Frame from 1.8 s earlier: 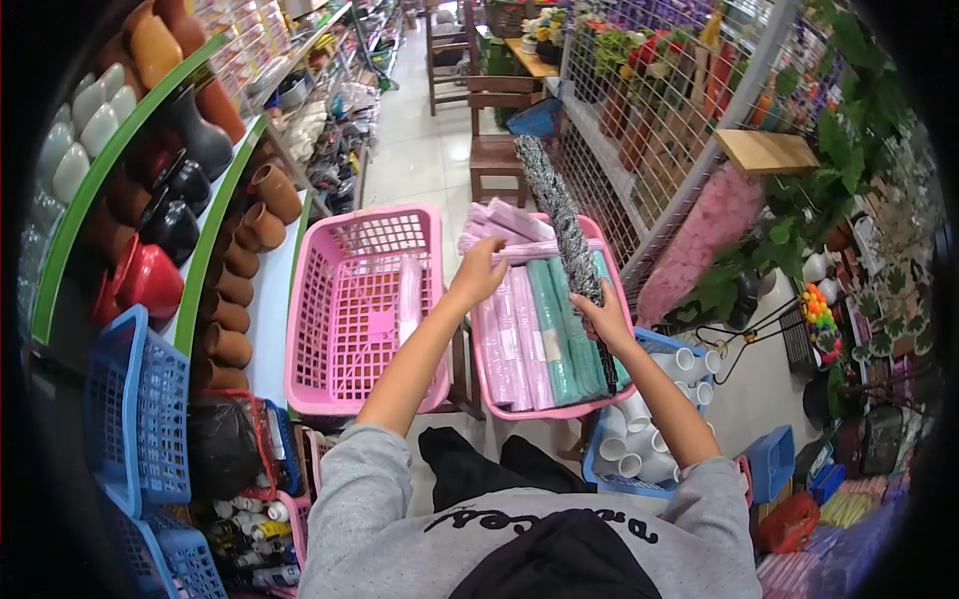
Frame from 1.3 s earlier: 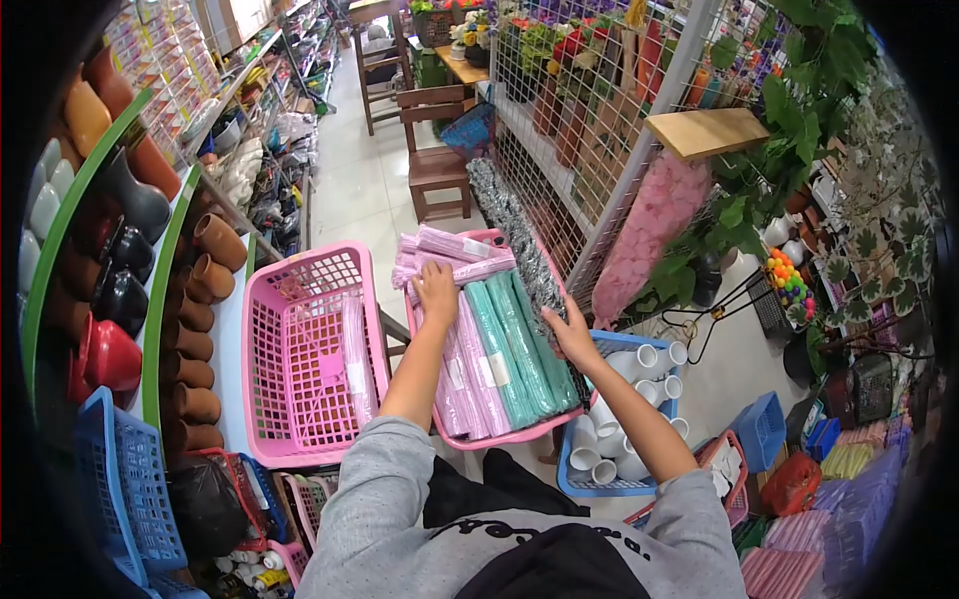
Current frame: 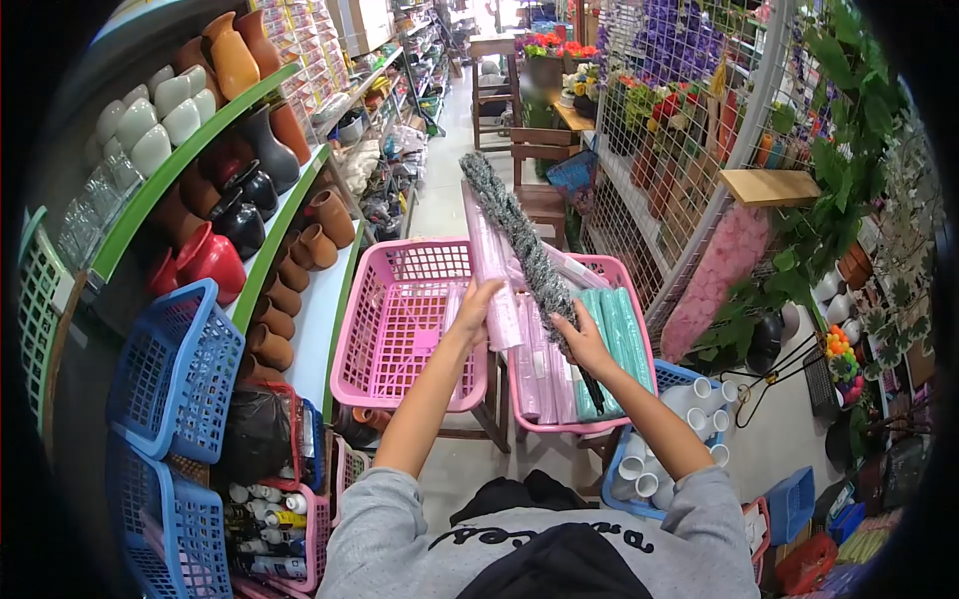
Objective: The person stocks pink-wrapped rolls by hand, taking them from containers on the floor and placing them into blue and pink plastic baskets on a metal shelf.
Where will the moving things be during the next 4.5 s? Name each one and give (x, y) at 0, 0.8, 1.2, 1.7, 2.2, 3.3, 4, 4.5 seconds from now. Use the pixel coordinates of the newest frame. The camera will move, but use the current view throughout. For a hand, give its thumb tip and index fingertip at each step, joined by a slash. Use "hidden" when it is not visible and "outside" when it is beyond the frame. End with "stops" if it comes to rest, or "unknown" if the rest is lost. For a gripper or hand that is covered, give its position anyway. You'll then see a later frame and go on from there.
grey fluffy duster: (539, 273) (547, 197) (484, 301) (553, 182) (533, 200) (554, 289) (550, 314) (550, 314)
pink wrapped roll: (453, 311) (453, 311) (453, 311) (453, 311) (453, 311) (453, 311) (453, 311) (454, 342)
pink wrapped roll: (490, 267) (483, 286) (466, 270) (499, 299) (481, 277) (474, 320) (407, 331) (395, 344)
left hand: (498, 275)/(503, 271) (463, 297)/(490, 298) (450, 274)/(471, 276) (479, 306)/(504, 304) (472, 279)/(493, 282) (453, 311)/(485, 321) (394, 324)/(414, 327) (380, 335)/(392, 332)
right hand: (555, 316)/(556, 308) (582, 261)/(586, 242) (569, 357)/(560, 330) (590, 238)/(590, 219) (587, 286)/(585, 262) (578, 326)/(585, 305) (470, 334)/(468, 313) (436, 360)/(463, 323)

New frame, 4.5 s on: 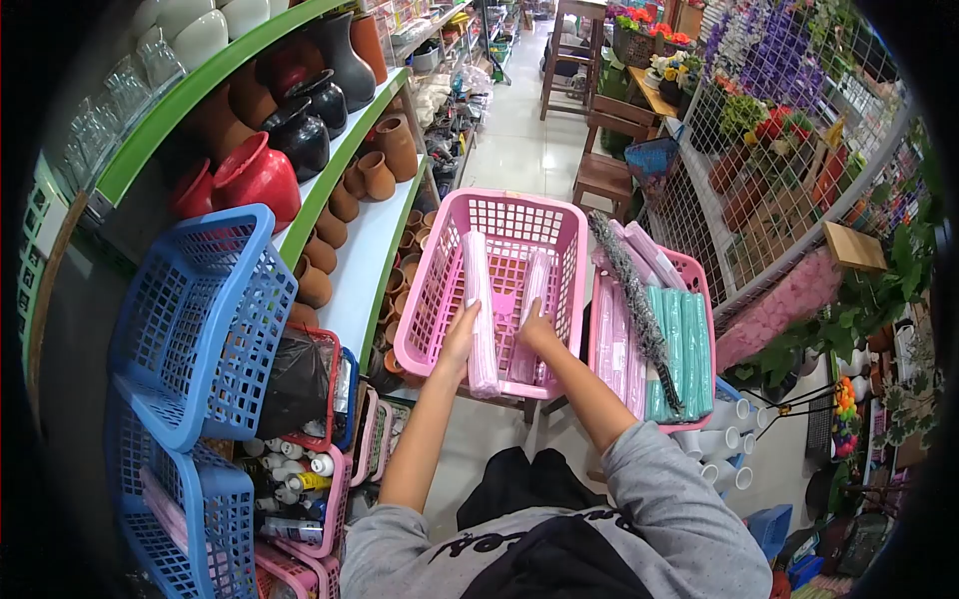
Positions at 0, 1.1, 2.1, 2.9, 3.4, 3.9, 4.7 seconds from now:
pink wrapped roll: (532, 314) (526, 493) hidden (152, 515) (172, 503) (171, 507) (169, 513)
pink wrapped roll: (479, 311) (457, 382) outside (152, 573) (154, 574) (146, 540) (178, 472)
left hand: (474, 303)/(485, 300) (445, 411)/(442, 376) outside (146, 587)/(144, 568) (146, 588)/(144, 568) (130, 549)/(131, 533) (201, 557)/(188, 540)
right hand: (510, 331)/(545, 296) (517, 410)/(499, 383) outside (147, 505)/(146, 484) (173, 491)/(178, 488) (113, 544)/(125, 534) (182, 507)/(163, 462)

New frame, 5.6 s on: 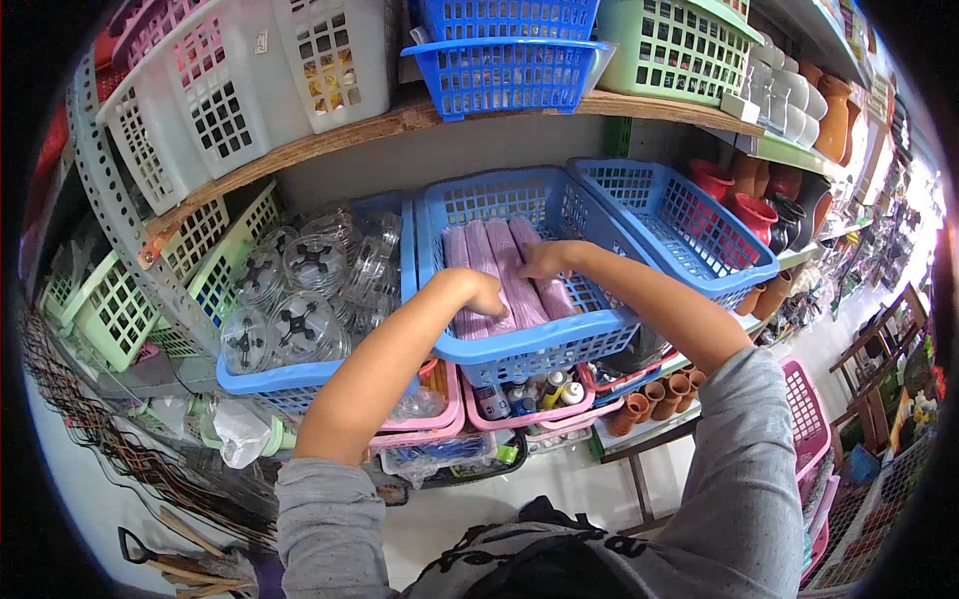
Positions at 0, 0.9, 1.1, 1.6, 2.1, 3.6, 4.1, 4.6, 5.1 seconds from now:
grey fluffy duster: (796, 533) (796, 533) (796, 533) (796, 533) (796, 533) (808, 516) (823, 552) (817, 562) (826, 562)
pink wrapped roll: hidden hidden hidden hidden hidden (834, 513) (834, 513) (824, 515) (851, 500)
left hand: (501, 316)/(486, 296) (507, 336)/(501, 305) (497, 447)/(500, 429) (451, 552)/(450, 548) (459, 559)/(453, 560) (797, 545)/(799, 542) (826, 519)/(839, 512) (816, 516)/(825, 509) (845, 499)/(846, 481)
right hand: (520, 274)/(538, 270) (531, 354)/(520, 296) (538, 459)/(532, 433) (546, 580)/(551, 579) outside (788, 539)/(806, 531) (809, 559)/(818, 562) (803, 565)/(808, 572) (814, 568)/(813, 571)

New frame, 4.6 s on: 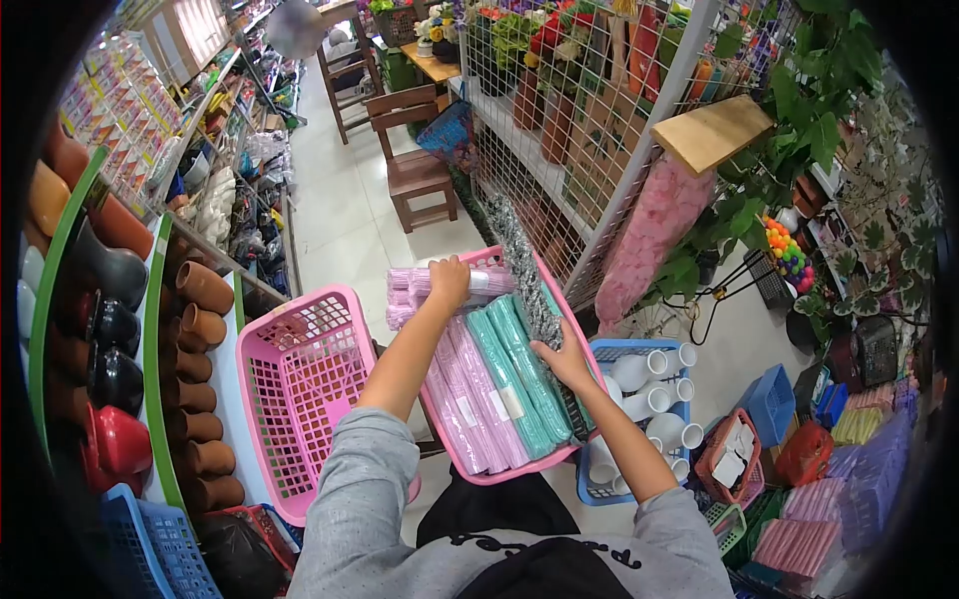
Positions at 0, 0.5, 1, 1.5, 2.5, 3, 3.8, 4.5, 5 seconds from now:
grey fluffy duster: (539, 307) (547, 312) (472, 339) (287, 441) (273, 418) (316, 466) (325, 485) (294, 322) (324, 458)
pink wrapped roll: (465, 279) (442, 283) (374, 355) (268, 375) (266, 387) (253, 378) (258, 388) (282, 402) (292, 393)
left hand: (463, 292)/(458, 271) (434, 305)/(404, 292) (373, 377)/(382, 361) (251, 393)/(282, 380) (246, 409)/(281, 403) (238, 406)/(269, 402) (241, 416)/(264, 410) (267, 433)/(289, 410) (267, 434)/(295, 423)
right hand: (534, 343)/(551, 316) (545, 345)/(552, 331) (492, 379)/(485, 346) (367, 468)/(340, 434) (338, 460)/(325, 421) (376, 467)/(356, 439) (388, 478)/(357, 462) (326, 367)/(338, 329) (391, 447)/(359, 434)

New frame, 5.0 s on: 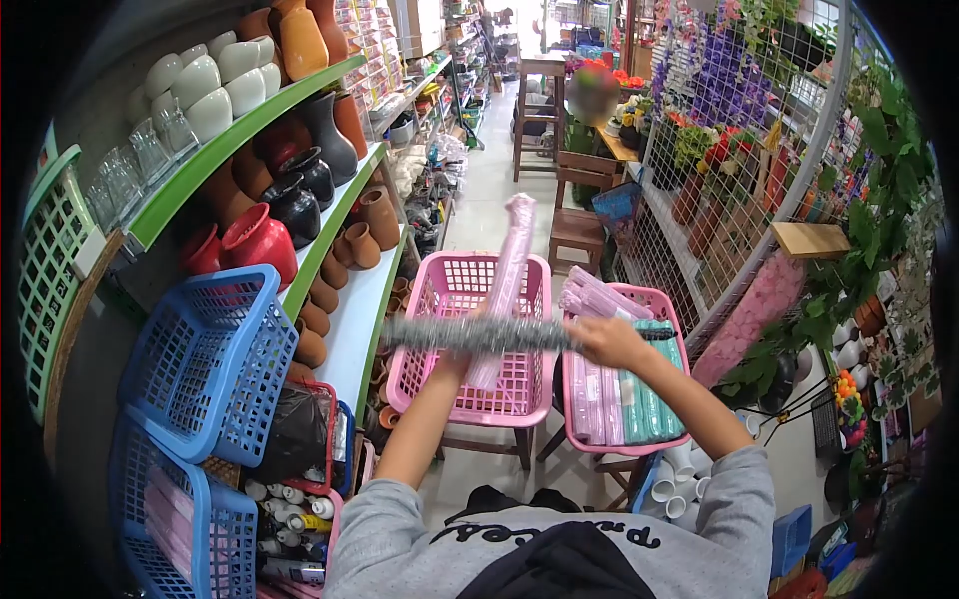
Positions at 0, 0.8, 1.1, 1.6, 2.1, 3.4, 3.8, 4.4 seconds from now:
grey fluffy duster: (521, 334) (600, 274) (605, 297) (657, 309) (662, 314) (599, 284) (616, 246) (533, 324)
pink wrapped roll: (503, 291) (498, 328) (507, 360) (508, 369) stops
pink wrapped roll: hidden hidden hidden (614, 284) (605, 290) (554, 274) (557, 313) (508, 285)
left hand: (488, 296)/(515, 299) (494, 324)/(501, 327) (510, 358)/(497, 351) (598, 299)/(599, 289) (608, 306)/(608, 300) (542, 287)/(559, 301) (531, 320)/(550, 337) (493, 294)/(524, 305)
right hand: (576, 345)/(566, 322) (606, 295)/(611, 286) (611, 315)/(615, 307) (656, 321)/(655, 318) (664, 326)/(664, 324) (612, 322)/(612, 308) (626, 280)/(628, 269) (590, 362)/(587, 338)

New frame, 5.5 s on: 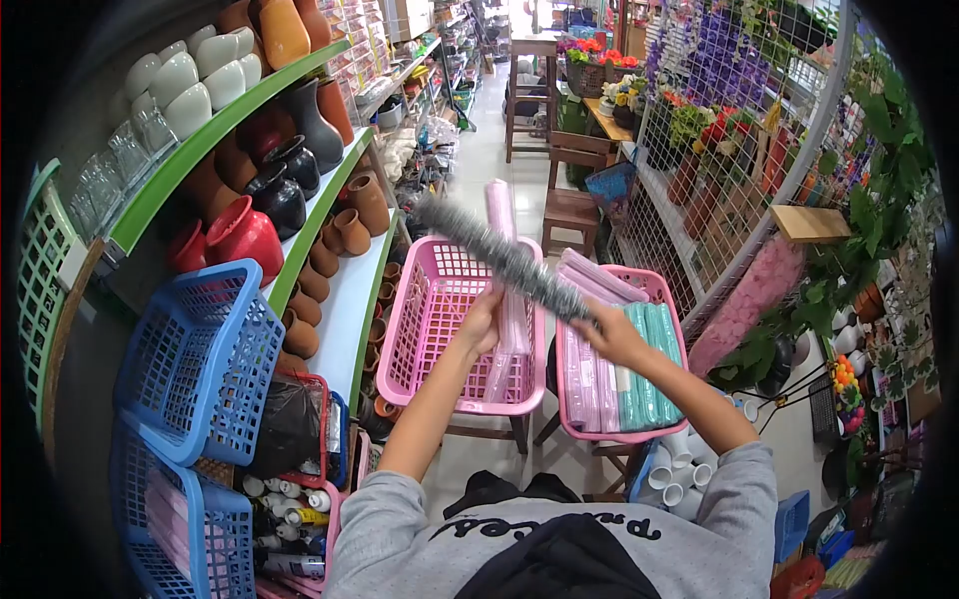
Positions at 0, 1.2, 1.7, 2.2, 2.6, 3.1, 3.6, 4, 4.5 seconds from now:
grey fluffy duster: (533, 279) (581, 235) (596, 294) (597, 323) (600, 334) stops
pink wrapped roll: (499, 367) (499, 367) (499, 367) (499, 367) (507, 346) (505, 330) (496, 303) (469, 320) (440, 429)
pink wrapped roll: (506, 270) (519, 303) (489, 332) (488, 339) (490, 340) (486, 327) (464, 299) (423, 324) (397, 466)
left hand: (500, 284)/(515, 281) (502, 314)/(507, 301) (487, 341)/(475, 329) (504, 359)/(473, 340) (513, 370)/(472, 342) (504, 346)/(491, 339) (491, 335)/(470, 306) (422, 342)/(426, 325) (407, 479)/(391, 448)
right hand: (576, 328)/(572, 303) (595, 274)/(601, 257) (601, 307)/(602, 312) (599, 336)/(604, 332) (592, 360)/(614, 334) (574, 339)/(593, 304) (480, 309)/(504, 281) (469, 321)/(462, 316) (449, 440)/(431, 419)

